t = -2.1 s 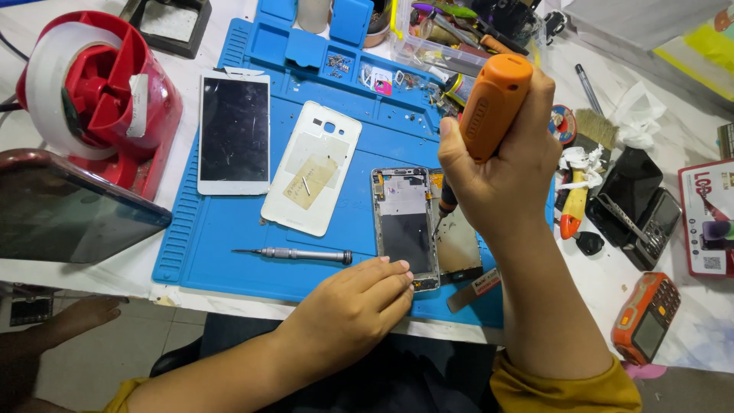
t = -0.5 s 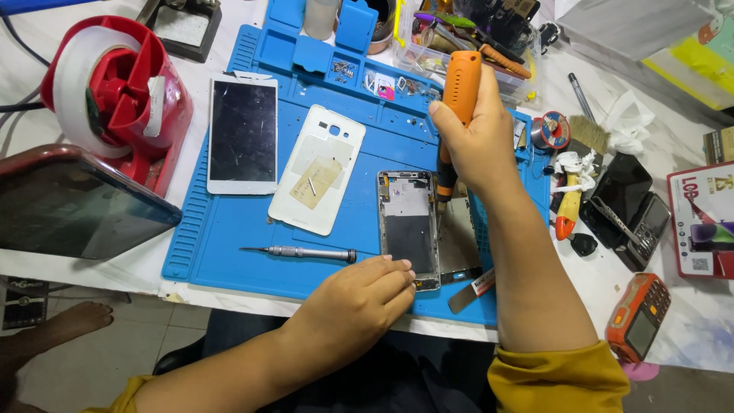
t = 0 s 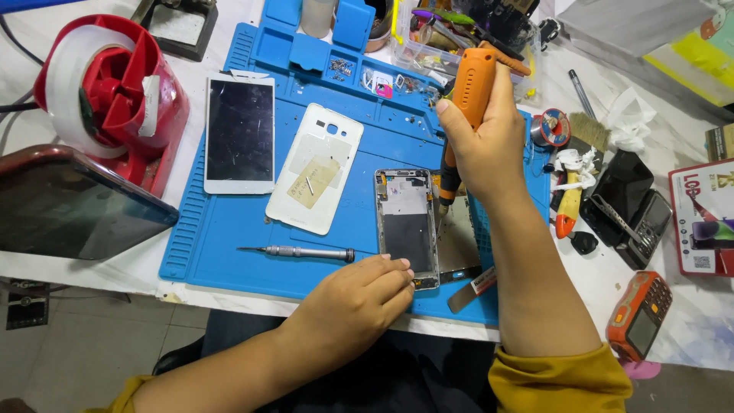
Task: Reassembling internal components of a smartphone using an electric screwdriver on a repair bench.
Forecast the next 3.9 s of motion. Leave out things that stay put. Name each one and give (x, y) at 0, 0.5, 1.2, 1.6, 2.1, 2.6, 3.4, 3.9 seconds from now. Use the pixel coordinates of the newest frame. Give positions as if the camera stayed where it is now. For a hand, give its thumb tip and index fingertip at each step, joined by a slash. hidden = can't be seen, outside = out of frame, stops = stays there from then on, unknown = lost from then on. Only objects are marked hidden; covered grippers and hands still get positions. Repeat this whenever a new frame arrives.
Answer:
orange electric screwdriver: (464, 117) (466, 118) (436, 122) (431, 116) (439, 119) (472, 117) (471, 127) (439, 125)
right hand: (442, 102)/(464, 72) (436, 108)/(469, 69) (410, 122)/(444, 67) (409, 112)/(426, 77) (418, 111)/(429, 79) (446, 106)/(467, 76) (437, 119)/(482, 70) (410, 123)/(450, 65)

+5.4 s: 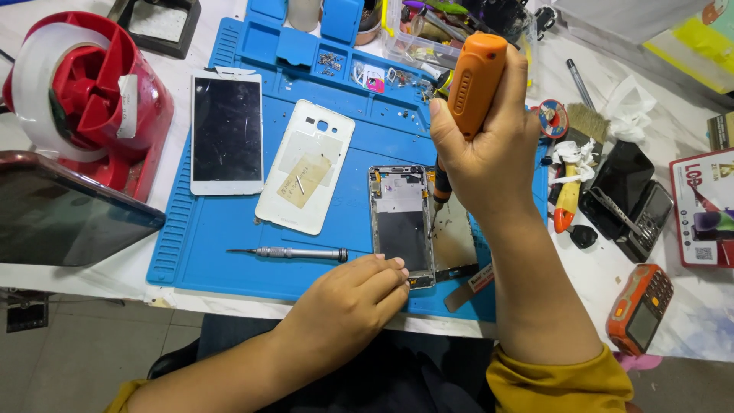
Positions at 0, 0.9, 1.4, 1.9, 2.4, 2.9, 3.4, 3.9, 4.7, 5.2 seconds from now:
orange electric screwdriver: (467, 112) (456, 128) (482, 121) (639, 247) (600, 190) (511, 166) (481, 165) (460, 155) (490, 144) (489, 152)
left hand: (396, 285)/(404, 288) (392, 287)/(400, 291) (394, 297)/(408, 297) (493, 359)/(508, 352) (465, 317)/(465, 324) (418, 305)/(442, 307) (419, 302)/(437, 306) stops
right hand: (435, 102)/(479, 52) (426, 119)/(445, 76) (452, 112)/(498, 51) (620, 215)/(629, 243) (577, 178)/(625, 166) (480, 160)/(518, 130) (450, 162)/(493, 121) (440, 156)/(482, 110) (465, 137)/(492, 103) (458, 148)/(495, 111)

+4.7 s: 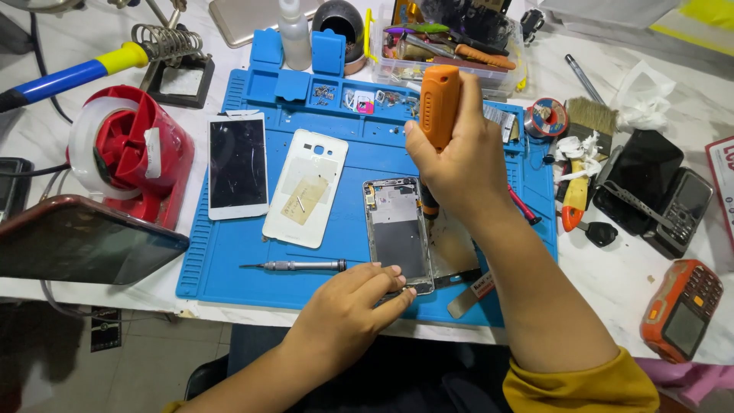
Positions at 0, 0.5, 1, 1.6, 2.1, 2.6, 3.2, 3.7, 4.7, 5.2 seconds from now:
orange electric screwdriver: (436, 128) (431, 135) (433, 135) (430, 135) (426, 134) (433, 128) (431, 133) (455, 127) (450, 245) (451, 238)
right hand: (408, 124)/(433, 90) (401, 135)/(430, 96) (403, 135)/(435, 91) (401, 137)/(434, 93) (399, 139)/(431, 92) (404, 131)/(435, 88) (402, 137)/(433, 93) (424, 123)/(463, 82) (441, 248)/(419, 241) (484, 248)/(481, 218)

